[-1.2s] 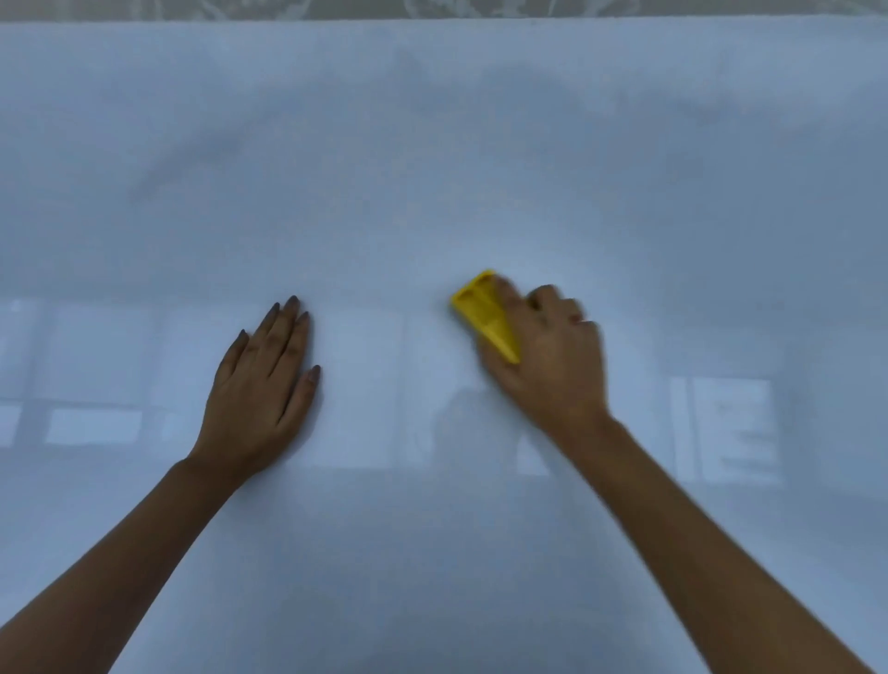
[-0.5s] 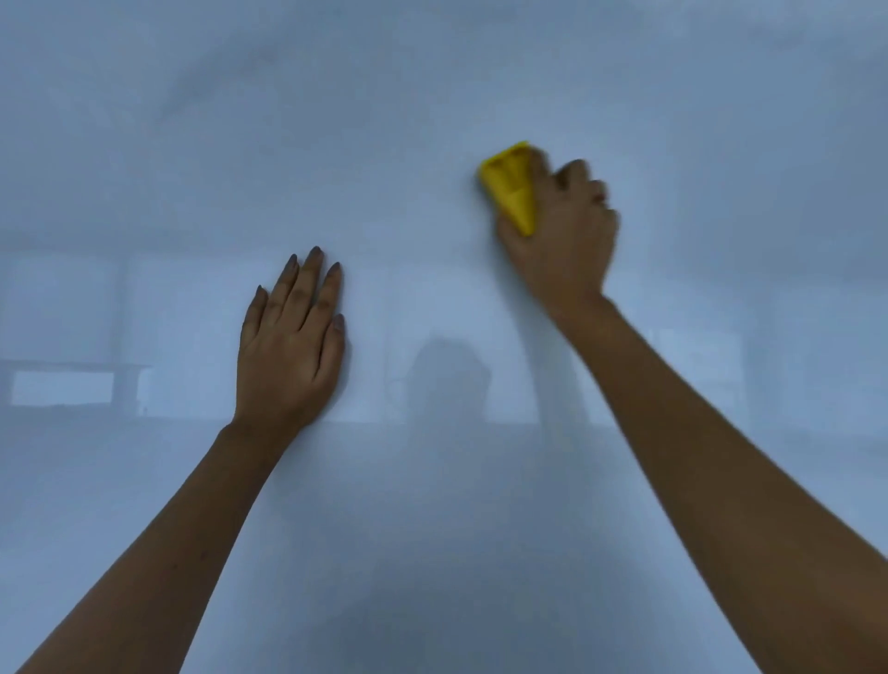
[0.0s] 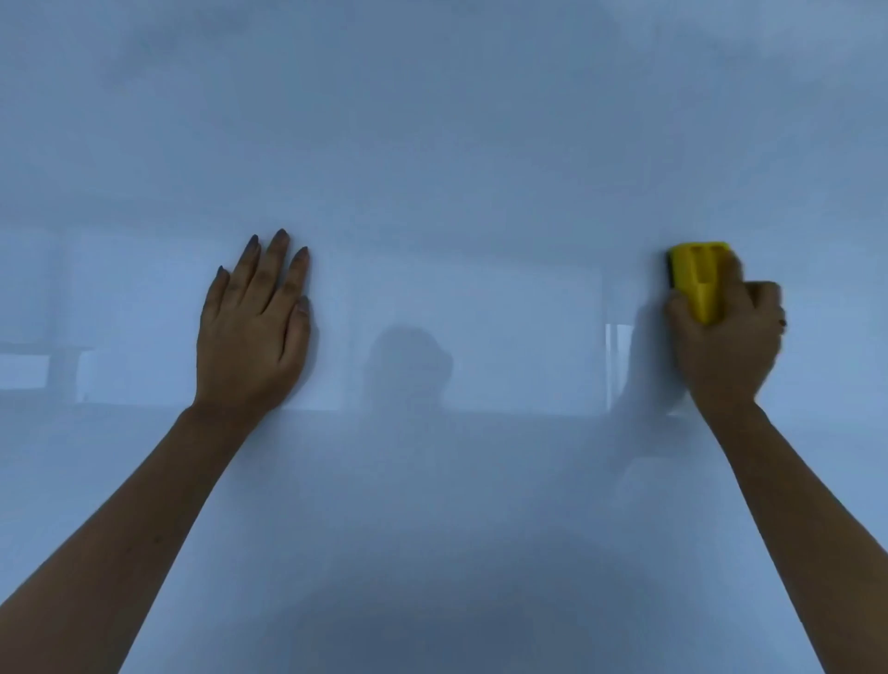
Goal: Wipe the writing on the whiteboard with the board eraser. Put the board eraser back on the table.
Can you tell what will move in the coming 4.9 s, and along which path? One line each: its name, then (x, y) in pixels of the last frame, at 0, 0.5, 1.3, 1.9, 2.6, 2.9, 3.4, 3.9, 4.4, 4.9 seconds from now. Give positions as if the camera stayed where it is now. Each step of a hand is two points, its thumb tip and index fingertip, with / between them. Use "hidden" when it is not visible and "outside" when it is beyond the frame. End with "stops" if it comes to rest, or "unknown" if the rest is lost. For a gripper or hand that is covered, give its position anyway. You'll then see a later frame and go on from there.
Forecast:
yellow board eraser: (705, 295) (509, 315) (670, 373) (564, 601) (663, 556) (801, 503) (689, 394) (839, 339) (680, 395) (826, 600)
left hand: (291, 301)/(293, 250) (314, 372)/(306, 317) (314, 388)/(308, 333) (310, 390)/(306, 336) (559, 409)/(550, 354) (580, 407)/(565, 357) (578, 408)/(567, 356) (579, 408)/(566, 356) (574, 408)/(563, 359) (662, 554)/(627, 492)
right hand: (677, 295)/(729, 256) (475, 343)/(510, 290) (624, 368)/(681, 344) (568, 601)/(583, 546) (646, 563)/(650, 512) (792, 496)/(818, 452) (686, 405)/(692, 352) (810, 341)/(852, 307) (667, 407)/(684, 359) (825, 639)/(834, 566)

